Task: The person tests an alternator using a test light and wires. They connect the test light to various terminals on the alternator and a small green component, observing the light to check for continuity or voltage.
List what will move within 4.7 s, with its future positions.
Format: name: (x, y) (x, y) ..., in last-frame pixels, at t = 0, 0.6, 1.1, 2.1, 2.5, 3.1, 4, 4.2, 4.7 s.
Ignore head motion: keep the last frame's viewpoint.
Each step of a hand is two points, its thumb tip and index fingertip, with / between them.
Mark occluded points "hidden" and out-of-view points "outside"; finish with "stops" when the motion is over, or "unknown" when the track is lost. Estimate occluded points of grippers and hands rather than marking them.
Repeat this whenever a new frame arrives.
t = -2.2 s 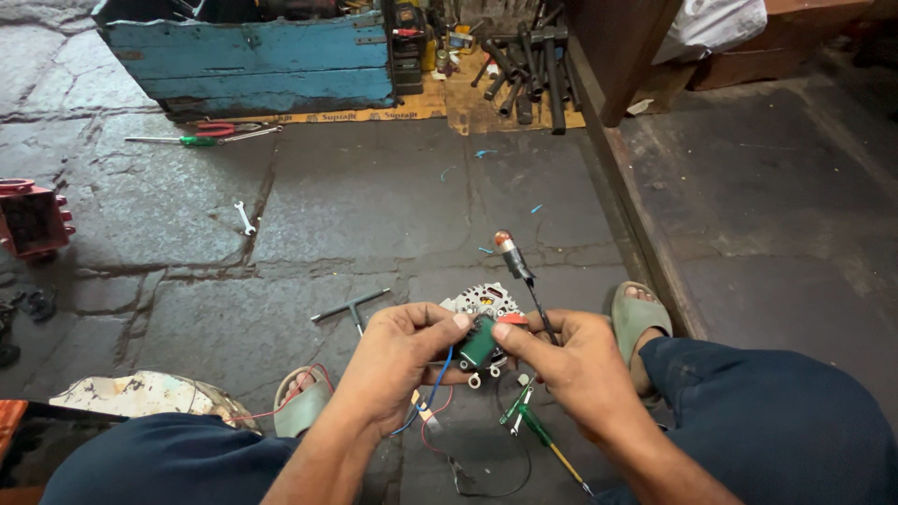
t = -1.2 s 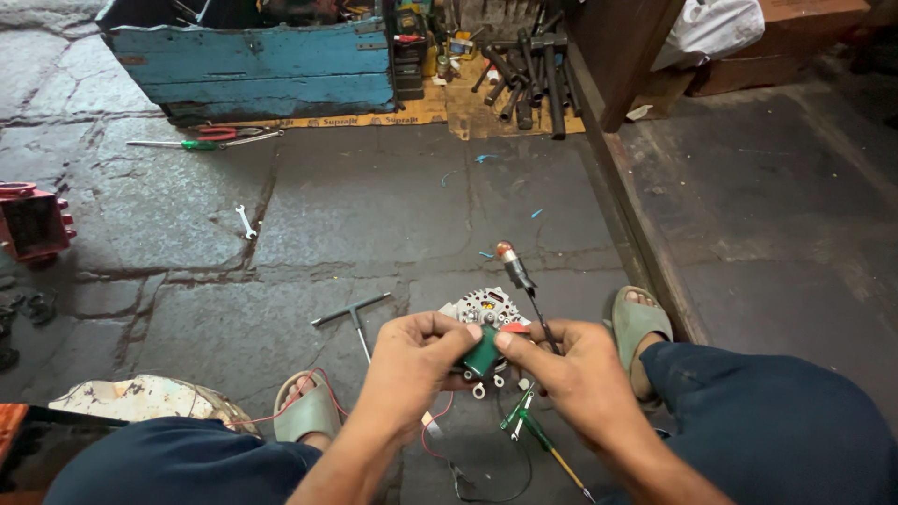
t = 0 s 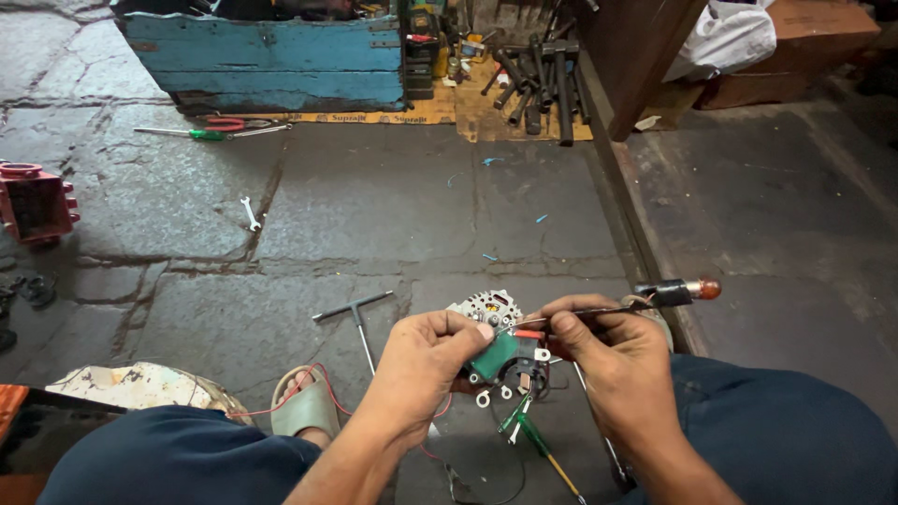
green voltage regulator: (498, 356) (499, 360) (494, 354) (486, 355) (485, 357) (482, 361) (479, 366) stops
test light probe with red bulb: (648, 297) (640, 302) (670, 327) (582, 401) (578, 403) (571, 426) (573, 413) stops
blue wire: hidden hidden (460, 367) hidden hidden (443, 382) (428, 403) stops
left hand: (487, 329)/(488, 338) (489, 332)/(489, 343) (483, 329)/(485, 344) (477, 326)/(482, 343) (478, 328)/(482, 342) (476, 332)/(482, 344) (468, 339)/(476, 353) stops
right hand: (561, 314)/(545, 313) (556, 319)/(542, 316) (562, 333)/(554, 324) (516, 369)/(507, 352) (511, 369)/(508, 355) (524, 381)/(501, 362) (510, 379)/(499, 366) (512, 377)/(499, 367) (505, 379)/(496, 372)

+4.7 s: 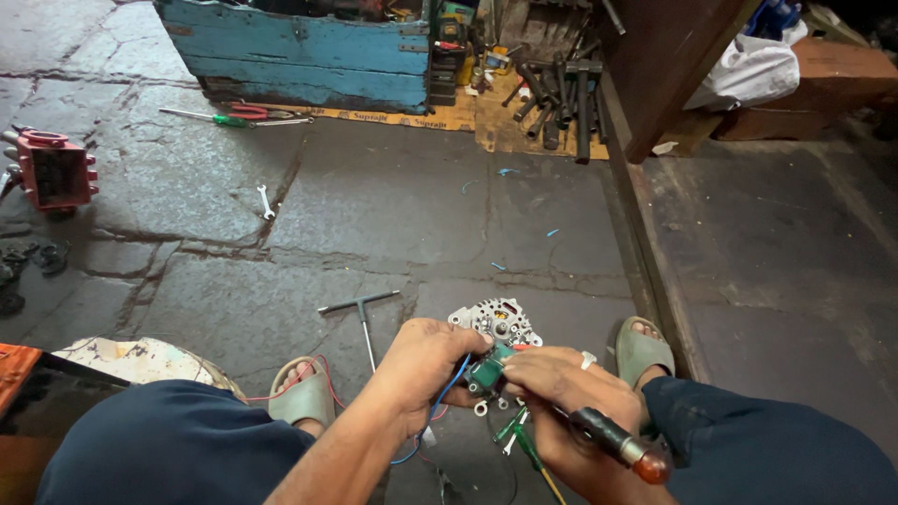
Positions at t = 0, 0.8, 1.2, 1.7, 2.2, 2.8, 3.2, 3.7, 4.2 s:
green voltage regulator: (488, 369) (508, 363) (503, 351) (533, 362) (541, 361) (541, 359) (531, 351) (532, 347) (538, 346)
test light probe with red bulb: (585, 419) (722, 373) (697, 295) (586, 300) (602, 298) (593, 295) (574, 298) (567, 298) (583, 295)
blue wire: (436, 401) (329, 441) (330, 441) (358, 432) (356, 423) (362, 428) (376, 417) (377, 405) (377, 405)
left hand: (484, 340)/(486, 355) (493, 333)/(497, 348) (484, 321)/(489, 337) (492, 337)/(496, 339) (488, 372)/(502, 352) (517, 371)/(510, 350) (523, 395)/(511, 320) (516, 386)/(522, 315) (528, 379)/(517, 326)
right hand: (519, 382)/(513, 374) (608, 356)/(599, 350) (639, 332)/(614, 331) (565, 345)/(539, 351) (576, 343)/(565, 365) (567, 339)/(554, 360) (562, 335)/(525, 347) (551, 346)/(538, 361) (559, 345)/(542, 357)

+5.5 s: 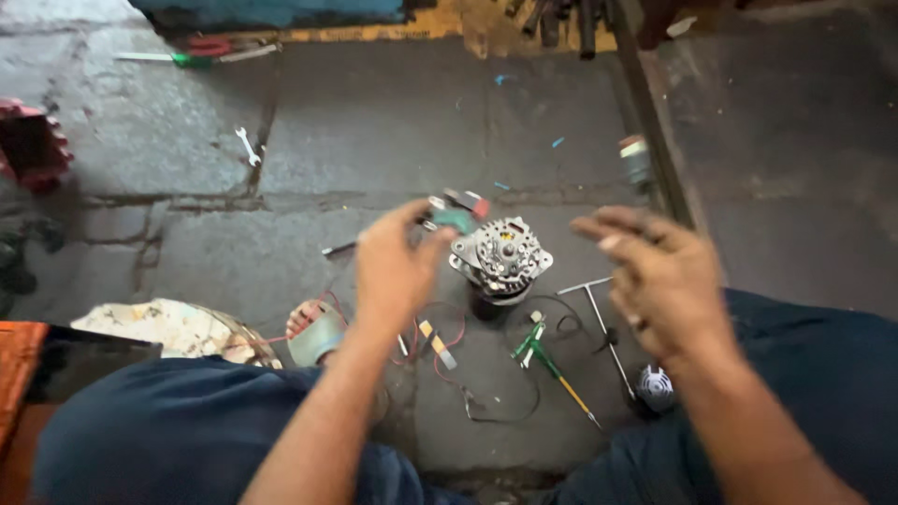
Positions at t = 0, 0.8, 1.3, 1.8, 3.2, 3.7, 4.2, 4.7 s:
green voltage regulator: (452, 217) (384, 272) (381, 265) (387, 276) stops
test light probe with red bulb: (640, 182) (687, 195) (653, 205) (668, 197) (615, 192) (499, 245) (492, 295) (495, 295)
blue wire: hidden (287, 354) (308, 330) (354, 352) (378, 371) stops
red wire: (415, 330) (415, 330) (415, 330) (415, 330) (414, 329) (408, 317) (399, 293) (403, 317)
left hand: (451, 233)/(430, 203) (388, 287)/(370, 284) (387, 280)/(359, 282) (401, 311)/(391, 309) (470, 367)/(458, 372) (503, 328)/(489, 337) (473, 294)/(470, 303) (469, 294)/(467, 303)
right hand: (609, 244)/(603, 218) (679, 286)/(663, 261) (643, 285)/(639, 268) (639, 269)/(632, 254) (596, 264)/(584, 254) (504, 295)/(496, 286) (494, 355)/(494, 316) (509, 343)/(510, 312)

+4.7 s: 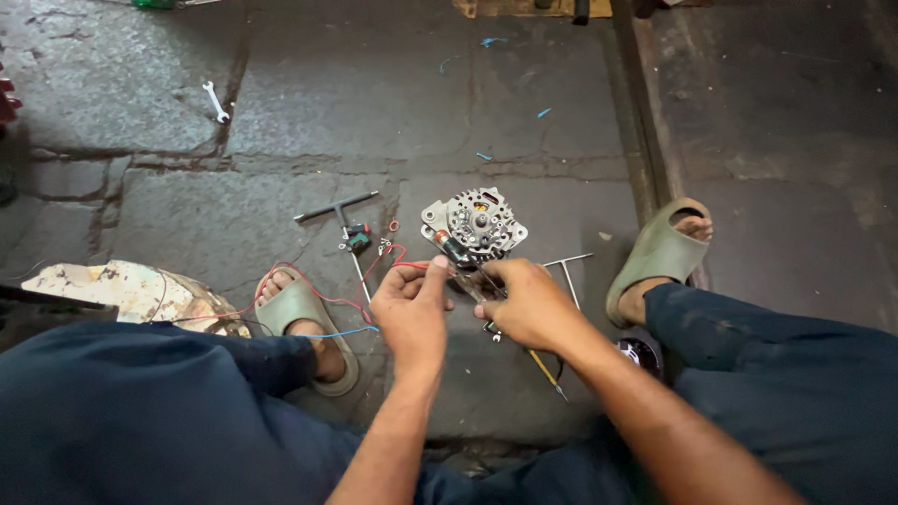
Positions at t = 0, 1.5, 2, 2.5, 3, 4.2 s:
test light probe with red bulb: (463, 260) (539, 312) (539, 304) (532, 324) (518, 317) (518, 317)
blue wire: (344, 332) (368, 365) (364, 332) (357, 291) stops
red wire: (368, 281) (397, 301) (393, 296) (392, 294) stops
left hand: (439, 259)/(438, 269) (472, 364)/(454, 363) (466, 360)/(444, 368) (452, 348)/(442, 344) (438, 315)/(435, 313) (435, 231)/(430, 222)
right hand: (479, 312)/(483, 280) (521, 329)/(525, 332) (536, 314)/(545, 326) (524, 326)/(542, 342) (556, 247)/(547, 267) (506, 274)/(503, 290)

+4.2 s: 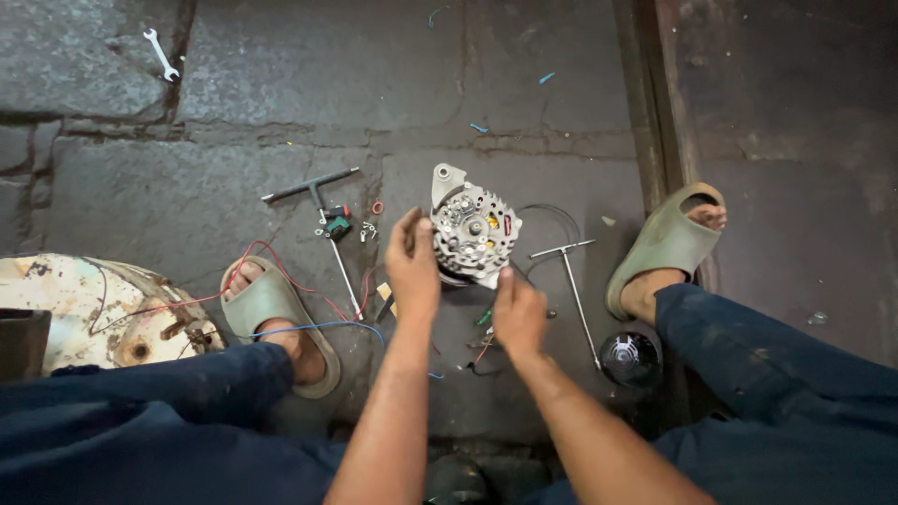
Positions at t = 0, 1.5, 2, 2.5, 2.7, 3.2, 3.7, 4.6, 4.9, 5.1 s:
silver alternator: (471, 233) (438, 237) stops
blue wire: (344, 324) (344, 324) (344, 324) (344, 324) (344, 324) (336, 343) (354, 332) (311, 385) (331, 380) (350, 350)
red wire: (356, 317) (356, 317) (356, 317) (356, 293) (357, 293) (303, 327) (194, 284) (132, 290) (143, 287) (143, 276)
left hand: (424, 224)/(418, 212) (431, 255)/(348, 220) (381, 270)/(389, 264) (425, 356)/(426, 356) (416, 344)/(418, 342) (339, 280)/(330, 268) (380, 197)/(374, 195) (413, 208)/(415, 200) (427, 208)/(427, 200) (427, 208)/(427, 201)
right hand: (504, 271)/(499, 287) (492, 198)/(472, 225) (482, 198)/(487, 208) (547, 238)/(542, 260) (504, 319)/(500, 345) (414, 381)/(425, 421) (441, 376)/(439, 389) (440, 311)/(425, 304) (494, 257)/(486, 235) (489, 240)/(485, 227)

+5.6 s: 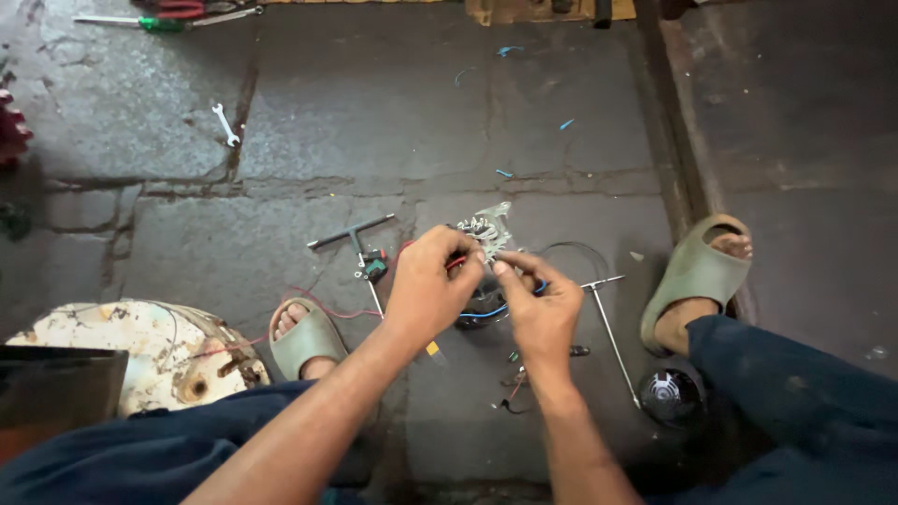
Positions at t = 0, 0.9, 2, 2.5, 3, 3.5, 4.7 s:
blue wire: (480, 316) (466, 329) (441, 341) (436, 348) (428, 359) (432, 353) (438, 353)
red wire: (341, 314) (342, 326) (301, 291) (292, 293) (278, 301) (271, 301) (323, 338)
left hand: (477, 255)/(470, 250) (486, 281)/(486, 277) (450, 240)/(448, 235) (452, 239)/(444, 232) (452, 240)/(445, 233) (456, 236)/(451, 227) (457, 233)/(453, 226)
right hand: (497, 268)/(499, 254) (500, 267)/(498, 281) (552, 271)/(517, 252) (507, 263)/(504, 261) (476, 249)/(477, 237) (477, 244)/(482, 232) (484, 245)/(487, 234)

